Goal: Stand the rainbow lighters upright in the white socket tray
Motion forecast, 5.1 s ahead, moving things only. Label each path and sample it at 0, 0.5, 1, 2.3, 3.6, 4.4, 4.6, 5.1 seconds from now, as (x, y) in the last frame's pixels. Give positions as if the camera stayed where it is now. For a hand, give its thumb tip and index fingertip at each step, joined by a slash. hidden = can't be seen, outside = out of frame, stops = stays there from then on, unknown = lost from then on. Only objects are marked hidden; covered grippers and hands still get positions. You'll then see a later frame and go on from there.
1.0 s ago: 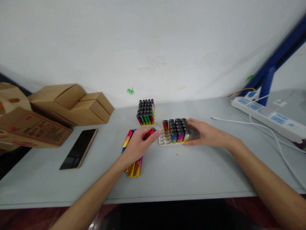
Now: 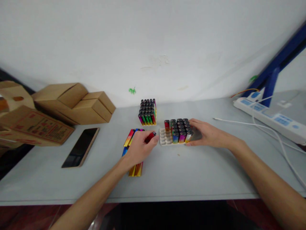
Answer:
red and gold lighter: (150, 137) (157, 128) (164, 128) (168, 128) stops
green and gold lighter: hidden hidden hidden (149, 135) (149, 135) (156, 131) (154, 125) (153, 122)
left hand: (158, 136)/(148, 144) (161, 130)/(162, 130) (167, 130)/(164, 125) (145, 141)/(144, 139) (151, 139)/(148, 137) (156, 133)/(154, 136) (158, 127)/(157, 129) (157, 124)/(159, 123)

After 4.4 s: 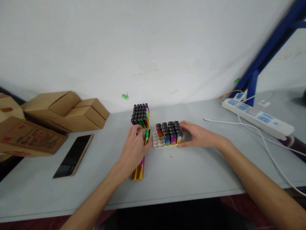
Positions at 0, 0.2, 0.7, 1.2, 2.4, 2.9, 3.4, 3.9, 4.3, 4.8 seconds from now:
green and gold lighter: (147, 135) (143, 130) (141, 127) (139, 132) (144, 131) (153, 133) (158, 135) stops
left hand: (149, 137)/(147, 140) (150, 131)/(149, 133) (148, 129)/(150, 127) (145, 128)/(145, 135) (151, 131)/(148, 135) (157, 136)/(157, 131) (160, 136)/(158, 131) (161, 136)/(159, 134) (152, 135)/(149, 133) (146, 183)/(143, 153)

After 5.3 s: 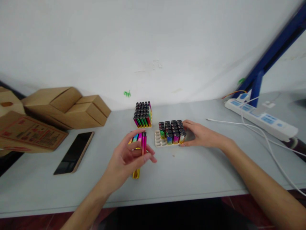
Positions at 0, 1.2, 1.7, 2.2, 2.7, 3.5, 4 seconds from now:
magenta and gold lighter: (144, 143) (147, 139) (147, 138) (148, 135) (157, 135) (162, 135) (163, 136)
left hand: (149, 154)/(146, 133) (155, 136)/(144, 146) (154, 136)/(145, 146) (157, 133)/(152, 137) (159, 136)/(158, 131) (164, 137)/(160, 135) (159, 139)/(154, 131)

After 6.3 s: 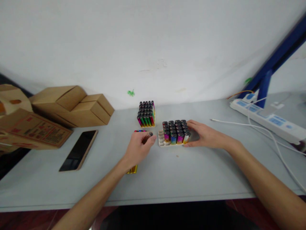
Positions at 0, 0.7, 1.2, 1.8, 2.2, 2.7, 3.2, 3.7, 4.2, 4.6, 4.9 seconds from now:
silver and gold lighter: (148, 137) (154, 128) (166, 137) (167, 138) stops
magenta and gold lighter: hidden hidden hidden hidden hidden hidden (143, 136) (148, 135) (152, 126) (148, 138) (148, 139)
left hand: (155, 136)/(145, 145) (157, 130)/(156, 130) (165, 141)/(163, 135) (168, 140)/(164, 137) (168, 141)/(165, 139) (153, 137)/(148, 136) (145, 137)/(142, 139) (151, 135)/(149, 140) (158, 127)/(157, 133) (158, 134)/(147, 146) (155, 136)/(147, 147)

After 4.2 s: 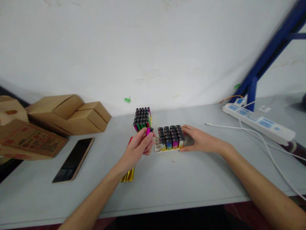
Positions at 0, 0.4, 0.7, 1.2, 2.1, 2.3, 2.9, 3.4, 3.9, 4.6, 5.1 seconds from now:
magenta and gold lighter: (148, 133) (144, 144) (144, 145) (144, 144) (155, 133) stops
blue and gold lighter: (137, 139) (137, 139) (137, 139) (137, 139) hidden hidden hidden (136, 142) (140, 138) (146, 139) (145, 139)
left hand: (153, 134)/(153, 139) (153, 140)/(143, 152) (151, 143)/(143, 153) (151, 141)/(142, 153) (156, 132)/(158, 132) (156, 133)/(159, 132) (144, 137)/(144, 134) (138, 143)/(135, 145) (145, 137)/(140, 143) (148, 134)/(151, 137) (152, 137)/(150, 138)

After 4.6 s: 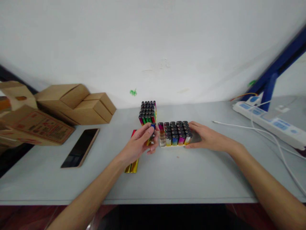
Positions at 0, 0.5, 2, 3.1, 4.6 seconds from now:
blue and gold lighter: (152, 132) (152, 132) (149, 139) (156, 129) (161, 131)
left hand: (155, 128)/(157, 131) (159, 131)/(156, 132) (156, 136)/(147, 146) (159, 132)/(160, 130) (138, 131)/(135, 134)

